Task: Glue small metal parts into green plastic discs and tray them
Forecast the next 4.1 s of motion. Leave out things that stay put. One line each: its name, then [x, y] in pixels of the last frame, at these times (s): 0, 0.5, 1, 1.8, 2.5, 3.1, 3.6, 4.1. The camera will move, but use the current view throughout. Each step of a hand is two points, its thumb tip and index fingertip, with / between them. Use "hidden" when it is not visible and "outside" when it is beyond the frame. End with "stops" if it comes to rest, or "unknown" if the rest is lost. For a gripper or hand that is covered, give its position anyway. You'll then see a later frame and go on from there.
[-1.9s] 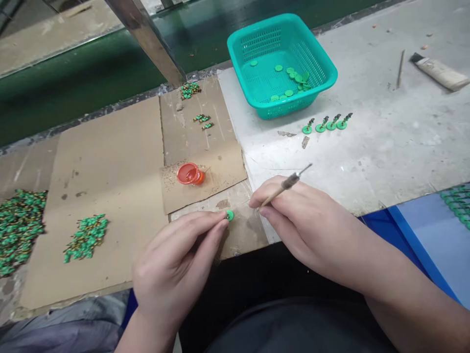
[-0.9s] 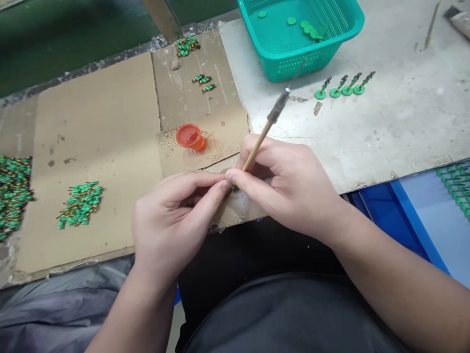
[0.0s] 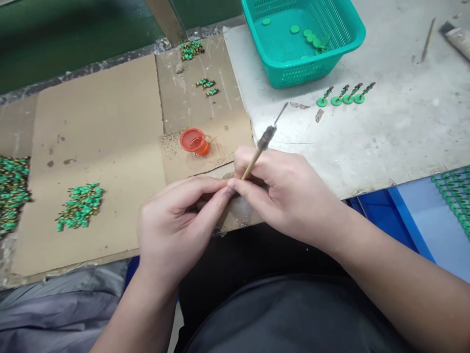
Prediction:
wooden glue applicator with needle tip: [261, 147] [262, 118] [262, 122] [272, 134] [265, 139] [317, 143] [319, 160] [430, 162]
green plastic disc: [237, 189] [236, 187] [237, 188] [236, 187] [227, 196] [218, 203] hidden [310, 89]
small green and gold metal part: hidden hidden hidden [232, 187] [221, 190] [208, 193] hidden [307, 80]
left hand: [226, 187]/[232, 192] [224, 188]/[232, 184] [225, 190]/[232, 187] [223, 188]/[232, 185] [226, 188]/[233, 190] [210, 190]/[209, 194] unknown
right hand: [236, 181]/[237, 199] [234, 169]/[251, 181] [230, 172]/[245, 185] [237, 174]/[252, 190] [233, 178]/[241, 194] [266, 170]/[277, 184] [274, 186]/[283, 199] [397, 171]/[389, 187]

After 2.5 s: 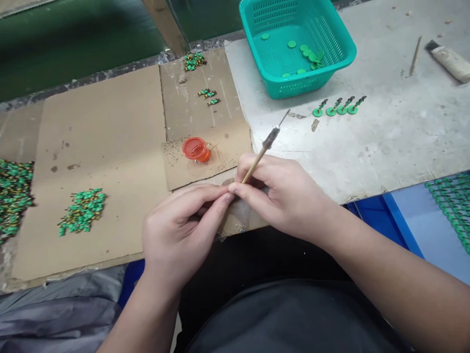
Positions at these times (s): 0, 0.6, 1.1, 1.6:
wooden glue applicator with needle tip: [264, 149] [313, 154] [315, 170] [418, 172]
green plastic disc: [227, 202] [219, 210] [207, 283] [307, 101]
small green and gold metal part: [221, 197] [210, 200] [197, 254] [304, 93]
left hand: [227, 195]/[233, 196] [211, 198]/[211, 201] unknown
right hand: [233, 185]/[241, 201] [265, 178]/[276, 191] [272, 194]/[281, 206] [388, 181]/[381, 196]

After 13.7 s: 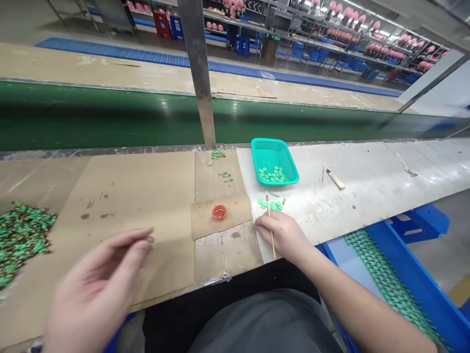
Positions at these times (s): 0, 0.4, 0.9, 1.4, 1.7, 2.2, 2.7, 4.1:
wooden glue applicator with needle tip: [270, 224] [270, 239] [247, 250] [269, 211] [251, 200] [242, 205] [241, 203] [239, 250]
green plastic disc: hidden [242, 237] [229, 246] stops
small green and gold metal part: [151, 238] [196, 252] hidden hidden hidden hidden hidden hidden
left hand: [143, 239]/[145, 233] [192, 254]/[196, 250] [207, 265]/[219, 261] [216, 271]/[230, 251] [215, 274]/[230, 256] [215, 273]/[227, 257] [214, 271]/[227, 258] [219, 271]/[229, 262]
right hand: [258, 225]/[255, 230] [251, 241]/[247, 237] [228, 250]/[228, 248] [248, 209]/[238, 206] [228, 207]/[227, 212] [220, 210]/[221, 220] [220, 209]/[223, 220] [227, 248]/[222, 247]

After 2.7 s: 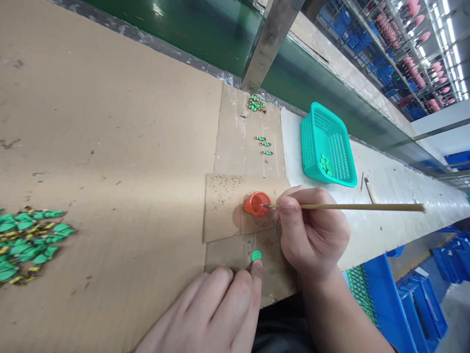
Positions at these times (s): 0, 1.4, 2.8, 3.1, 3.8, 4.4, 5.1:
wooden glue applicator with needle tip: [345, 207] [343, 313] [343, 198] [378, 220] [358, 306] [359, 299] [293, 272]
green plastic disc: [256, 256] [258, 255] hidden hidden [257, 255] [257, 255] [268, 257]
left hand: [236, 300]/[254, 274] [246, 301]/[256, 281] unknown
right hand: [277, 200]/[279, 221] [290, 282]/[278, 279] [281, 194]/[281, 212] [299, 206]/[294, 217] [299, 276]/[289, 273] [296, 271]/[287, 274] [280, 264]/[268, 272]

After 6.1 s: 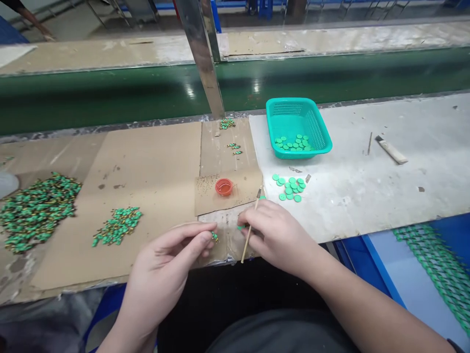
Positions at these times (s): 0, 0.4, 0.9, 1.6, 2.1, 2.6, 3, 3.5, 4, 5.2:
wooden glue applicator with needle tip: [251, 226] [267, 226] [288, 199] [293, 200] [290, 199] [266, 188] [264, 186] [257, 178] [251, 177] [266, 190]
small green and gold metal part: [214, 236] [220, 229] [239, 223] [242, 224] hidden hidden hidden hidden hidden [243, 225]
left hand: [216, 232]/[211, 229] [222, 226]/[216, 230] [234, 223]/[237, 224] [238, 226]/[243, 226] [235, 232]/[247, 225] [236, 227]/[243, 225] [242, 224]/[245, 222] [240, 225]/[238, 224] stops
right hand: [248, 227]/[241, 233] [268, 231]/[246, 222] [275, 209]/[289, 206] [279, 212]/[279, 210] [283, 222]/[272, 224] [262, 214]/[261, 225] [263, 213]/[263, 227] [253, 213]/[261, 224] [244, 207]/[251, 220] [251, 213]/[255, 226]

